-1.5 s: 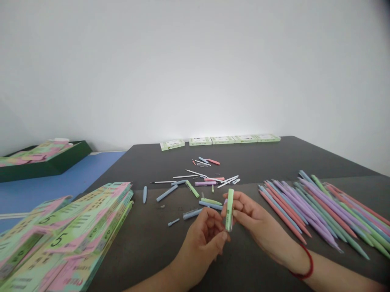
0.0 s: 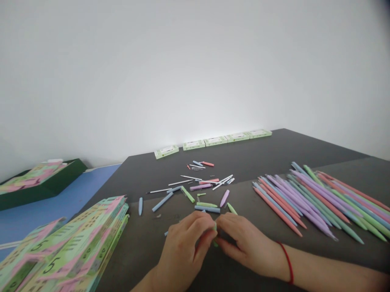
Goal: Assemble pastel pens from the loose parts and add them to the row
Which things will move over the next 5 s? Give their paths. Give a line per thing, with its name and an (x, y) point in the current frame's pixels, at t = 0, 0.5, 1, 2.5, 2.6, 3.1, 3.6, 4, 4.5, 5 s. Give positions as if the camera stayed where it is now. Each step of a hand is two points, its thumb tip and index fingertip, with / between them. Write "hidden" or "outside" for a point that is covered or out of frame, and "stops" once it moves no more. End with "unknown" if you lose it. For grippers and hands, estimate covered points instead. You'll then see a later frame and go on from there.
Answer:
green upper pen barrel with clip: (215, 231) (204, 232) (187, 215) (200, 260) (200, 263) (193, 260) (194, 270) (196, 270) (198, 272) (200, 275)
small green pen plunger: (201, 195) (201, 195) (201, 195) (201, 195) (203, 197) (211, 208) (213, 213) (214, 215) (210, 221) (209, 222)
left hand: (211, 233)/(216, 233) (210, 233)/(213, 238) (189, 200)/(191, 192) (209, 220)/(209, 236) (210, 221)/(209, 237) (202, 213)/(208, 231) (207, 222)/(212, 239) (207, 223)/(212, 243) (208, 223)/(209, 245) (208, 223)/(208, 243)
right hand: (219, 240)/(218, 243) (215, 244)/(210, 239) (222, 223)/(214, 216) (208, 193)/(203, 191) (203, 195)/(200, 194) (210, 202)/(212, 208) (215, 214)/(217, 216) (216, 215)/(218, 217) (214, 222)/(215, 229) (213, 223)/(209, 230)

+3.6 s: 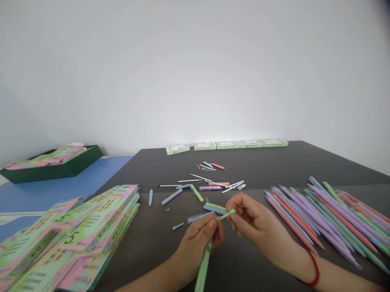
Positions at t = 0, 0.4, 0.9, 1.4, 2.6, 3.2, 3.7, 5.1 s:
green upper pen barrel with clip: (204, 266) (205, 267) (207, 270) (208, 273) (195, 223) (209, 240) (210, 240) (213, 252)
small green pen plunger: (227, 214) (227, 216) (223, 221) (221, 222) (216, 219) (218, 215) (220, 212) hidden
left hand: (219, 221)/(222, 240) (219, 223)/(221, 244) (220, 223)/(218, 245) (219, 223)/(217, 243) (199, 202)/(200, 205) (207, 208)/(207, 214) (207, 208)/(206, 216) (217, 224)/(217, 233)
right hand: (228, 215)/(230, 217) (229, 217)/(230, 219) (225, 224)/(226, 230) (225, 225)/(219, 230) (222, 222)/(224, 230) (226, 218)/(227, 225) (228, 217)/(228, 223) (218, 225)/(220, 234)

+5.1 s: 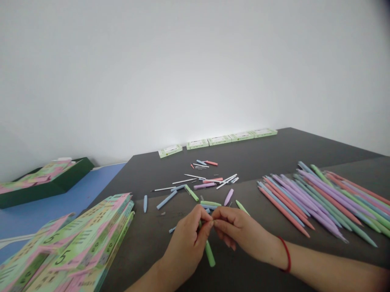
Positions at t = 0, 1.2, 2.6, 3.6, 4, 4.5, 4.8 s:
green upper pen barrel with clip: (208, 250) (212, 221) (199, 228) (194, 229) (189, 223) (198, 236) (195, 229)
white ink refill: (227, 181) (227, 181) (214, 194) (226, 285) (208, 197) (216, 213) (211, 208)
white ink refill: hidden (223, 180) (225, 208) (219, 207) stops
left hand: (212, 222)/(212, 231) (217, 226)/(222, 233) (208, 214)/(207, 216) (198, 207)/(197, 210) (183, 197)/(189, 199) (206, 209)/(205, 217) (200, 206)/(198, 211)
right hand: (212, 223)/(215, 231) (221, 217)/(213, 225) (224, 202)/(224, 205) (246, 272)/(247, 287) (222, 196)/(225, 205) (235, 204)/(228, 206) (235, 207)/(231, 207)

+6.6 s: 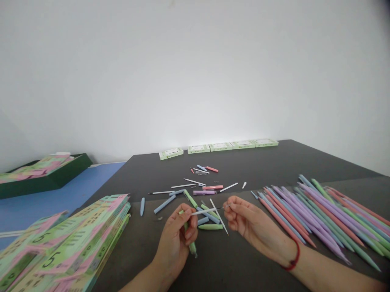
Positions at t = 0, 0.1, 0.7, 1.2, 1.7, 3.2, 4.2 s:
green upper pen barrel with clip: (189, 234) (190, 235) (191, 238) (193, 239) (197, 242) (206, 234) hidden
white ink refill: (205, 211) (206, 212) (208, 213) (211, 213) (215, 215) (216, 230) (216, 230)
left hand: (194, 211)/(191, 218) (194, 212)/(192, 219) (196, 212)/(193, 220) (201, 215)/(197, 222) (205, 221)/(204, 220) (208, 240)/(215, 227) (207, 241)/(215, 236)
right hand: (229, 205)/(229, 207) (228, 207)/(228, 210) (227, 209)/(228, 212) (224, 210)/(226, 211) (225, 209)/(225, 214) (222, 232)/(223, 234) (224, 231)/(228, 235)

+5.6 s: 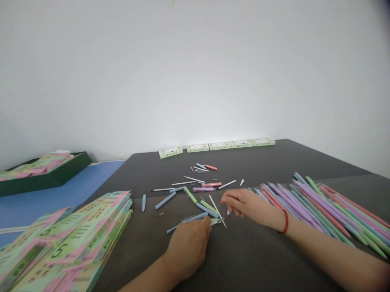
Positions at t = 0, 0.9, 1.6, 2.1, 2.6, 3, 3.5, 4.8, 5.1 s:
white ink refill: (216, 222) (218, 226) (219, 230) (186, 193) hidden hidden hidden (208, 215) (215, 223)
green tapered lower pen barrel: (208, 207) (248, 215) (258, 241) (206, 260) (207, 228) (207, 228) (215, 208) (226, 277) (227, 212)
small metal spring: hidden (224, 226) (225, 230) (189, 187) hidden hidden hidden (213, 211) (220, 220)
left hand: (209, 228)/(209, 234) (209, 230)/(209, 238) (211, 234)/(210, 243) (192, 207)/(195, 219) unknown
right hand: (222, 202)/(224, 212) (250, 222)/(246, 225) (260, 254)/(256, 263) (212, 260)/(202, 264) (206, 188)/(204, 191) (215, 221)/(208, 213) (219, 212)/(213, 214) (221, 262)/(227, 276) (226, 200)/(225, 210)

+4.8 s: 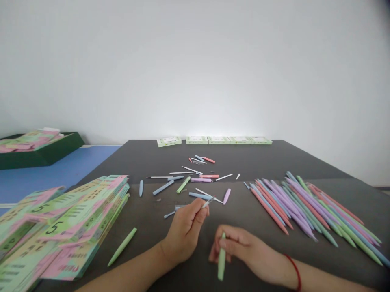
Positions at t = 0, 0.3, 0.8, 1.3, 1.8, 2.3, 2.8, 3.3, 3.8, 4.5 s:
white ink refill: (207, 203) (213, 211) (213, 210) hidden hidden hidden hidden hidden hidden hidden
green tapered lower pen barrel: (222, 258) (226, 201) (234, 199) (219, 220) (219, 223) (217, 225) (218, 223) (219, 229) (218, 231) (225, 223)
small metal spring: (211, 200) (217, 208) (219, 207) hidden hidden hidden hidden hidden hidden hidden
left hand: (206, 210)/(207, 222) (210, 215)/(208, 228) (210, 215)/(207, 227) (210, 226)/(213, 220) (210, 229)/(213, 224) (208, 228)/(212, 220) (204, 230)/(210, 220) (206, 235)/(213, 224) (208, 235)/(215, 227) (195, 175)/(202, 197)
right hand: (218, 245)/(221, 257) (225, 190)/(223, 200) (235, 194)/(232, 198) (219, 221)/(218, 226) (219, 229)/(221, 228) (219, 222)/(224, 234) (219, 226)/(224, 229) (218, 225)/(222, 239) (219, 233)/(222, 235) (225, 204)/(210, 223)

